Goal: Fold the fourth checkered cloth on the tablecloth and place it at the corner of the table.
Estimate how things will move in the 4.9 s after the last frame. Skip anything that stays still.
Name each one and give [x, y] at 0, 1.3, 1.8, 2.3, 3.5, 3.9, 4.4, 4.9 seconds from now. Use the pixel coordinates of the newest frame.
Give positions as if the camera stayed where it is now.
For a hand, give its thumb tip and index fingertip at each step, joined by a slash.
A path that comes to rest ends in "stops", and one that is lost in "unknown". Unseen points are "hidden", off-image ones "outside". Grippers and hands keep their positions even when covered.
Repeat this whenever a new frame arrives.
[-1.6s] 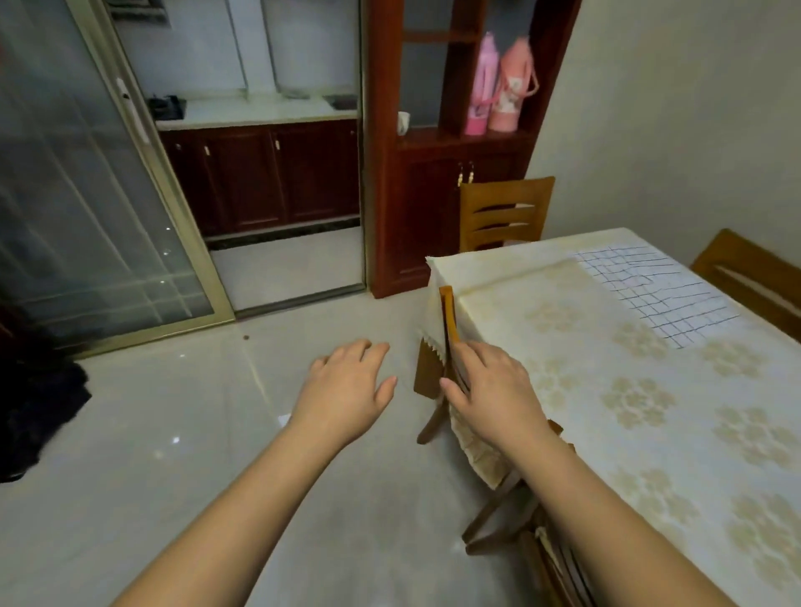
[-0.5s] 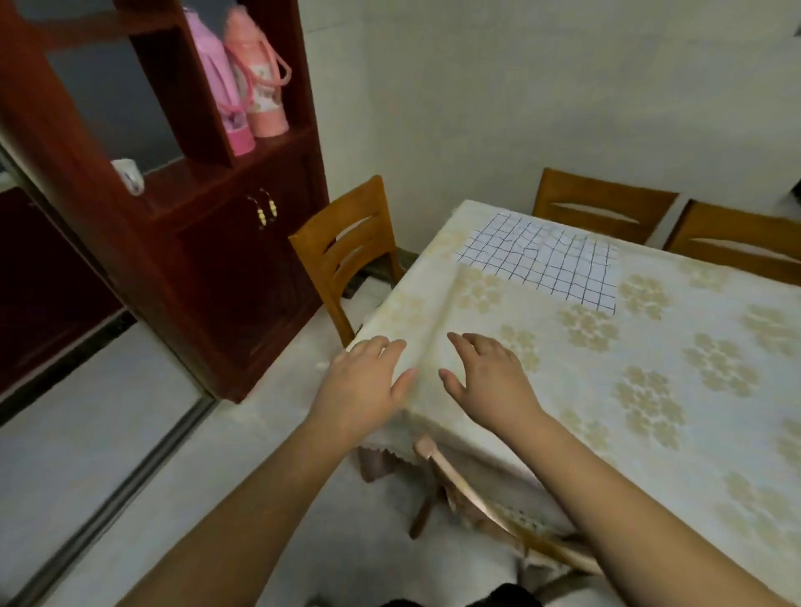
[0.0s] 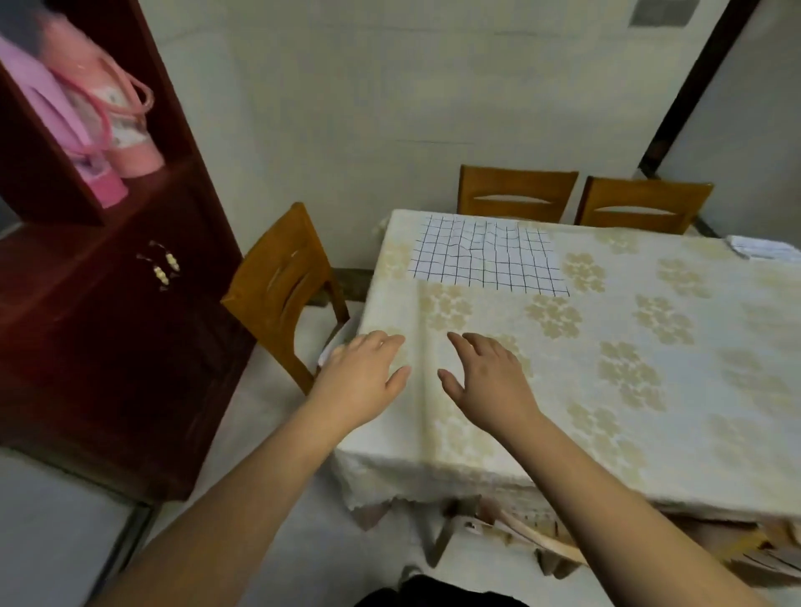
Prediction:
white checkered cloth: [488, 254] [488, 254] [481, 256] [470, 273] [458, 359] [455, 352] [454, 357] [453, 359]
left hand: [409, 360]/[406, 328] [428, 277]/[437, 270] [429, 282]/[435, 270] [429, 314]/[434, 297] [445, 350]/[452, 326] [434, 325]/[464, 317] [443, 318]/[450, 317] [434, 317]/[442, 316]
right hand: [440, 369]/[453, 332] [432, 273]/[446, 274] [435, 287]/[451, 284] [439, 304]/[455, 299] [446, 394]/[460, 388] [483, 390]/[493, 373] [483, 370]/[491, 364] [490, 366]/[495, 368]

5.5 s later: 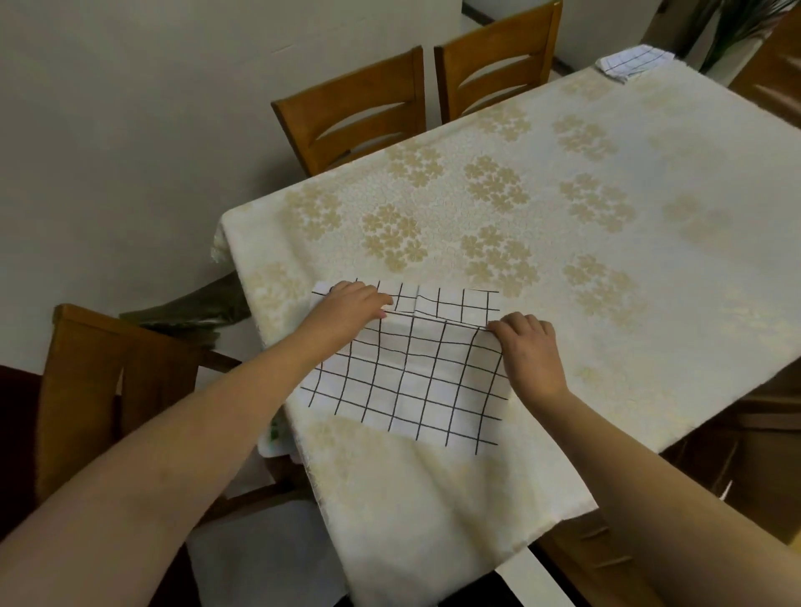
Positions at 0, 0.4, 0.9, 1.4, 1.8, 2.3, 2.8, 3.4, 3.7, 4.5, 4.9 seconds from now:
white checkered cloth: [411, 357] [405, 296] [412, 337] [426, 393] [426, 394] [422, 398] [421, 394] [423, 398] [421, 392] [430, 411] [433, 421]
left hand: [376, 320]/[384, 305] [339, 247]/[337, 245] [323, 399]/[334, 388] [339, 448]/[322, 431] [335, 451]/[332, 448] [324, 445]/[328, 448] [321, 439]/[326, 441] [325, 438]/[329, 438] [319, 428]/[323, 430] [325, 439]/[319, 437] [342, 444]/[307, 425]
right hand: [510, 348]/[494, 327] [507, 273]/[500, 263] [523, 395]/[516, 386] [531, 438]/[537, 424] [529, 425]/[534, 428] [531, 433]/[528, 439] [517, 444]/[519, 456] [517, 455]/[527, 461] [523, 444]/[525, 438] [528, 491]/[540, 493] [493, 402]/[499, 410]

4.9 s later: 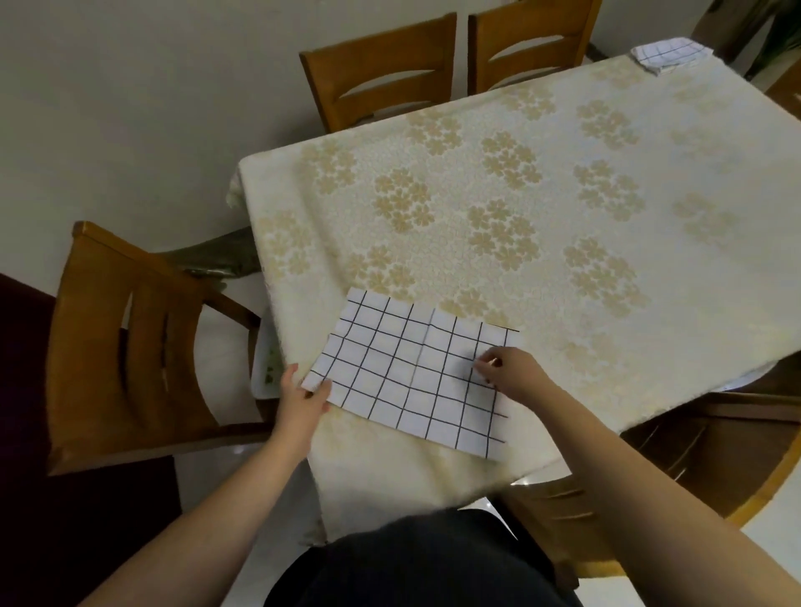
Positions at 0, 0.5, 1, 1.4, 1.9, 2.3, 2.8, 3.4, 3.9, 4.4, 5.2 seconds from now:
white checkered cloth: [417, 372] [410, 368] [383, 369] [386, 370] [400, 337] [398, 284] [403, 368] [406, 366] [404, 367] [398, 356] [403, 370]
left hand: [330, 383]/[299, 362] [397, 419]/[396, 405] [339, 366]/[338, 352] [339, 361]/[339, 348] [335, 328]/[345, 302] [329, 310]/[337, 299] [343, 409]/[337, 388] [356, 374]/[352, 371] [356, 353]/[357, 350] [335, 345]/[337, 350] [349, 369]/[336, 341]
right hand: [476, 360]/[480, 370] [428, 322]/[442, 301] [422, 347]/[441, 344] [440, 354]/[436, 342] [459, 316]/[461, 297] [468, 315]/[463, 300] [470, 397]/[469, 381] [449, 371]/[449, 365] [444, 373]/[445, 378] [434, 383]/[434, 374] [448, 369]/[470, 356]

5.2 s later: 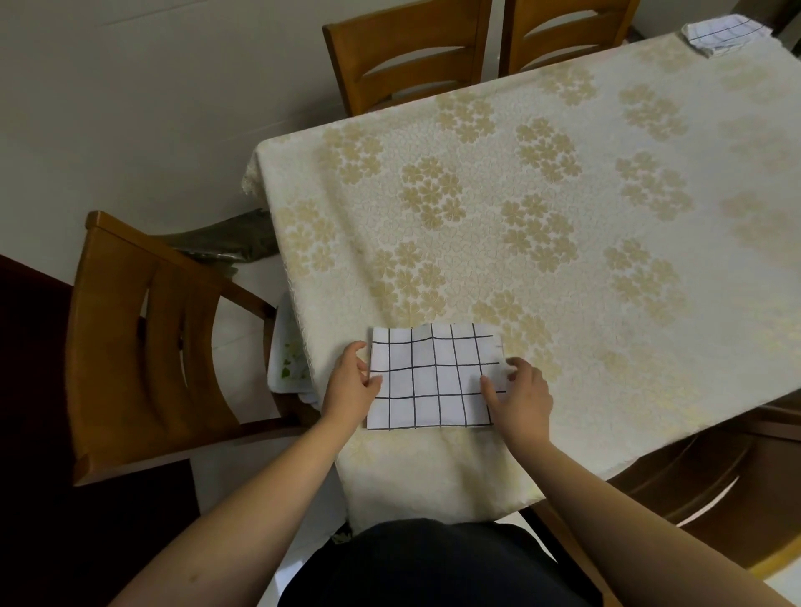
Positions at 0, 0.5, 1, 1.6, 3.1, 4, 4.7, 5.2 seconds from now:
white checkered cloth: [434, 377] [435, 377] [435, 377] [439, 387] [435, 374] [435, 351] [431, 376] [424, 369]
left hand: [378, 375]/[364, 344] [405, 413]/[399, 381] [380, 380]/[363, 346] [374, 367]/[372, 361] [394, 369]/[376, 329] [390, 354]/[390, 335] [400, 405]/[401, 382] [409, 389]/[403, 350]
right hand: [484, 378]/[506, 364] [424, 402]/[427, 370] [479, 389]/[492, 356] [479, 428]/[493, 425] [479, 358]/[491, 354] [474, 362]/[471, 350] [465, 411]/[464, 378] [430, 385]/[431, 351]

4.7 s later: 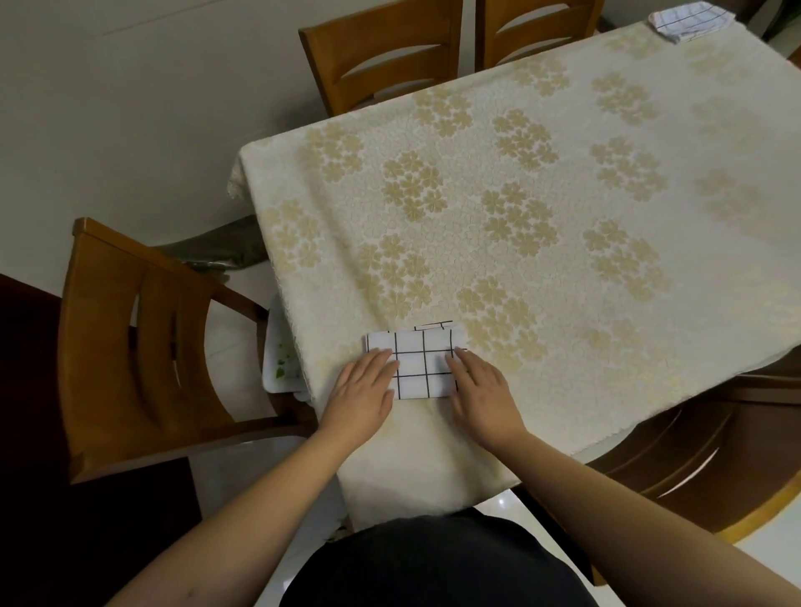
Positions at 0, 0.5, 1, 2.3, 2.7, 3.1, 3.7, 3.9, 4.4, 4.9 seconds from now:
white checkered cloth: [419, 362] [412, 355] [415, 358] [444, 383] [458, 413] [512, 485] outside outside outside outside
left hand: [389, 391]/[390, 369] [397, 375]/[390, 338] [366, 361]/[350, 349] [394, 377]/[391, 371] [402, 394]/[402, 394] [444, 440]/[453, 446] [686, 601]/outside outside outside outside
right hand: [454, 393]/[451, 362] [419, 370]/[419, 338] [461, 355]/[475, 339] [483, 384]/[481, 378] [501, 410]/[506, 418] [572, 493]/[564, 496] outside outside outside outside

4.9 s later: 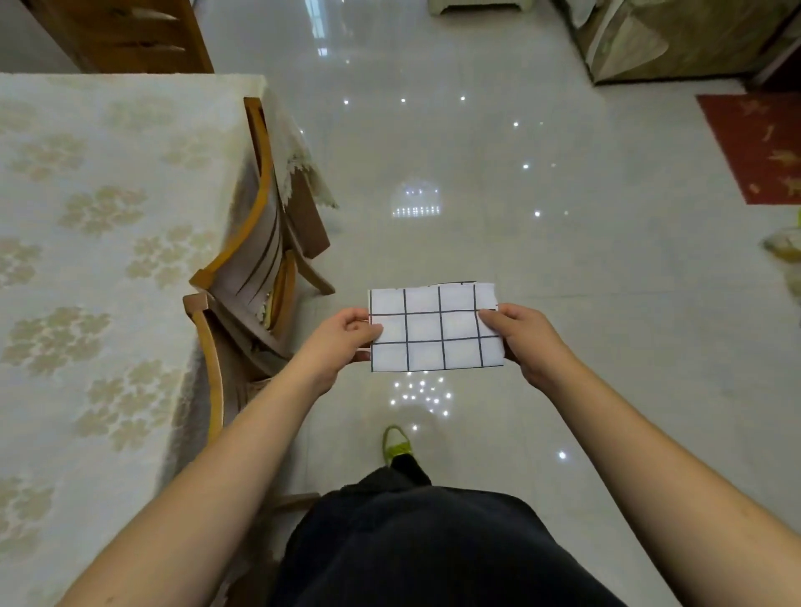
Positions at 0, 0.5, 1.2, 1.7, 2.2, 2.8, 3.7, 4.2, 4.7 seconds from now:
white checkered cloth: [436, 328] [417, 207] [411, 81] [352, 15] outside outside outside outside outside
left hand: [380, 326]/[382, 319] [362, 199]/[368, 202] [369, 80]/[370, 91] [313, 9]/[314, 12] outside outside outside outside outside
right hand: [480, 313]/[480, 322] [457, 196]/[452, 201] [441, 66]/[436, 71] [379, 5]/[376, 12] outside outside outside outside outside

